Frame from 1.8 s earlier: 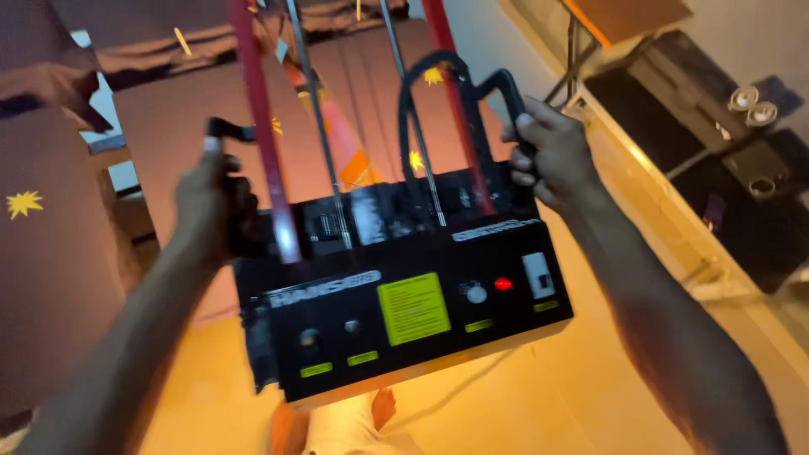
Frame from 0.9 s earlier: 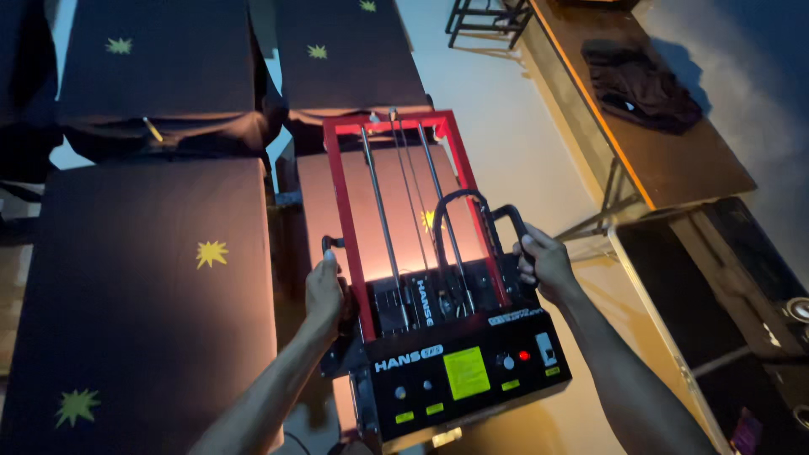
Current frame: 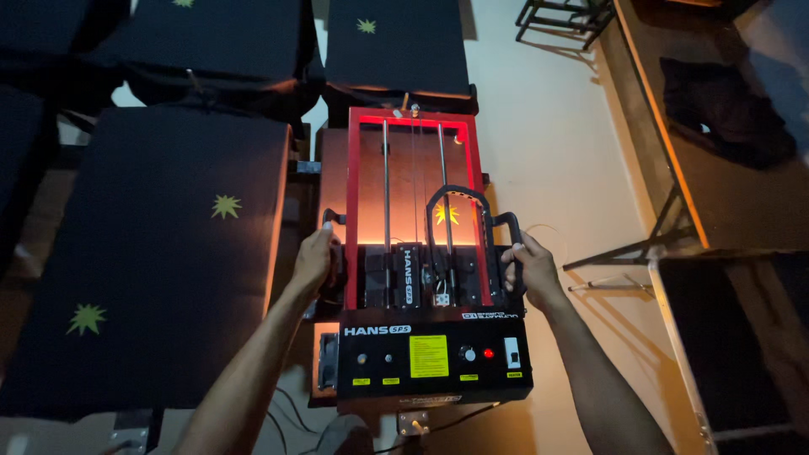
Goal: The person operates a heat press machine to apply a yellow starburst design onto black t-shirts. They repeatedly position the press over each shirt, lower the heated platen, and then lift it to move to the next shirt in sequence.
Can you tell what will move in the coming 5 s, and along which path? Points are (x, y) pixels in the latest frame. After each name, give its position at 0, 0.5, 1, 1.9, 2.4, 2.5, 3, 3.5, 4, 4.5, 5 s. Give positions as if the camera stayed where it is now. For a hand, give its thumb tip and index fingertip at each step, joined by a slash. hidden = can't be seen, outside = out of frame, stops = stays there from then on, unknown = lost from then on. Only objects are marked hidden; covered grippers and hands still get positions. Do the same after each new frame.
red and black heat press machine: (423, 263) (417, 258) (418, 255) (418, 249) (417, 245) (416, 247) stops
left hand: (333, 225)/(344, 248) (330, 221)/(337, 244) (327, 221)/(324, 229) (325, 216)/(322, 236) (326, 216)/(324, 238) (325, 218)/(327, 241) (321, 217)/(317, 235) (318, 215)/(310, 238) (317, 216)/(311, 239) (317, 218)/(311, 244) (320, 219)/(321, 242)

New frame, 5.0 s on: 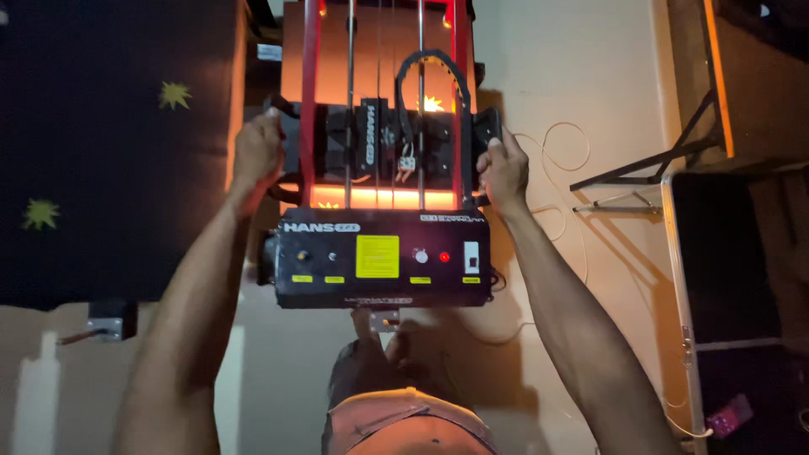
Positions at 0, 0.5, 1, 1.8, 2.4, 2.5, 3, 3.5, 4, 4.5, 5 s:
red and black heat press machine: (382, 149) (386, 160) (390, 168) (390, 178) (388, 176) (388, 175) (389, 173) (389, 171) stops
left hand: (276, 110)/(282, 139) (280, 116)/(279, 121) (278, 117)/(281, 126) (285, 128)/(280, 121) (294, 122)/(262, 89) (292, 121)/(267, 94) (293, 128)/(281, 126) (289, 129)/(282, 135) (286, 129)/(282, 137) (284, 136)/(285, 141) (287, 138)/(287, 142)
right hand: (495, 142)/(493, 124) (498, 143)/(491, 131) (496, 144)/(498, 135) (491, 129)/(497, 142) (489, 128)/(496, 138) (488, 128)/(495, 137) (478, 134)/(492, 141) (486, 133)/(493, 141) stops

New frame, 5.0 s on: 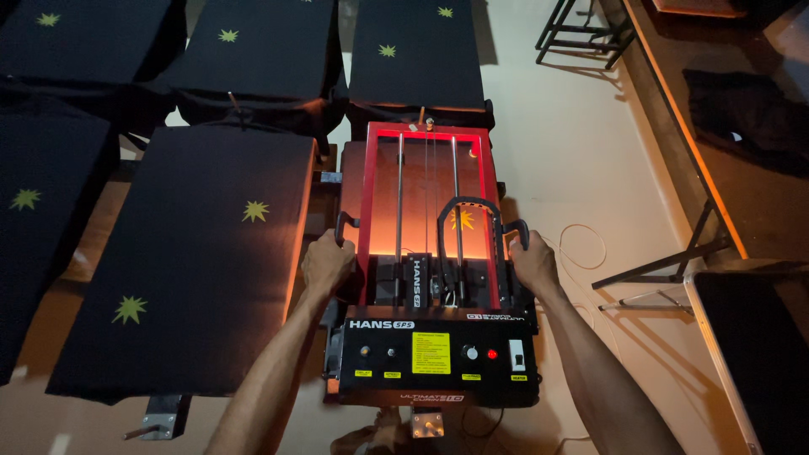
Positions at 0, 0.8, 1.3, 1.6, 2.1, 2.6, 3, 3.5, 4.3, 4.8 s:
left hand: (348, 245)/(346, 248) (347, 247)/(341, 246) (353, 245)/(342, 209) stops

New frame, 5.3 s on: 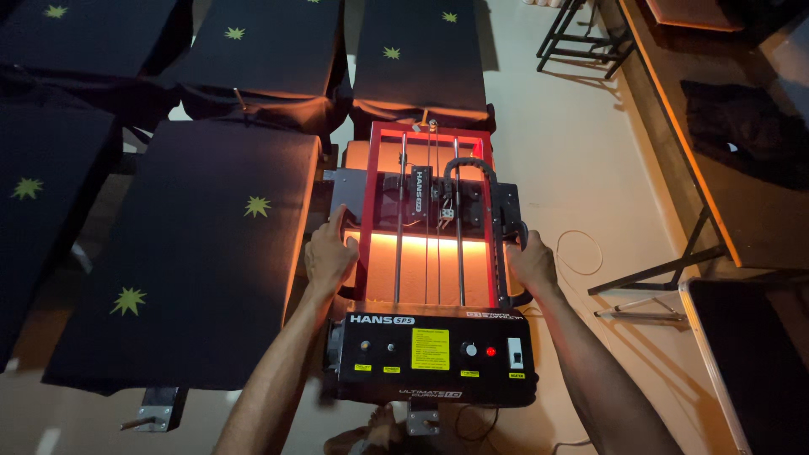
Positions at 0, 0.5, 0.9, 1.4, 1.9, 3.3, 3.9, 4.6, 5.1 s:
left hand: (350, 240)/(345, 206) (348, 239)/(343, 206) (348, 240)/(344, 206) (351, 240)/(345, 206) (350, 241)/(345, 205) (356, 238)/(347, 226) (366, 247)/(344, 230) (352, 244)/(340, 231) (347, 245)/(339, 237)

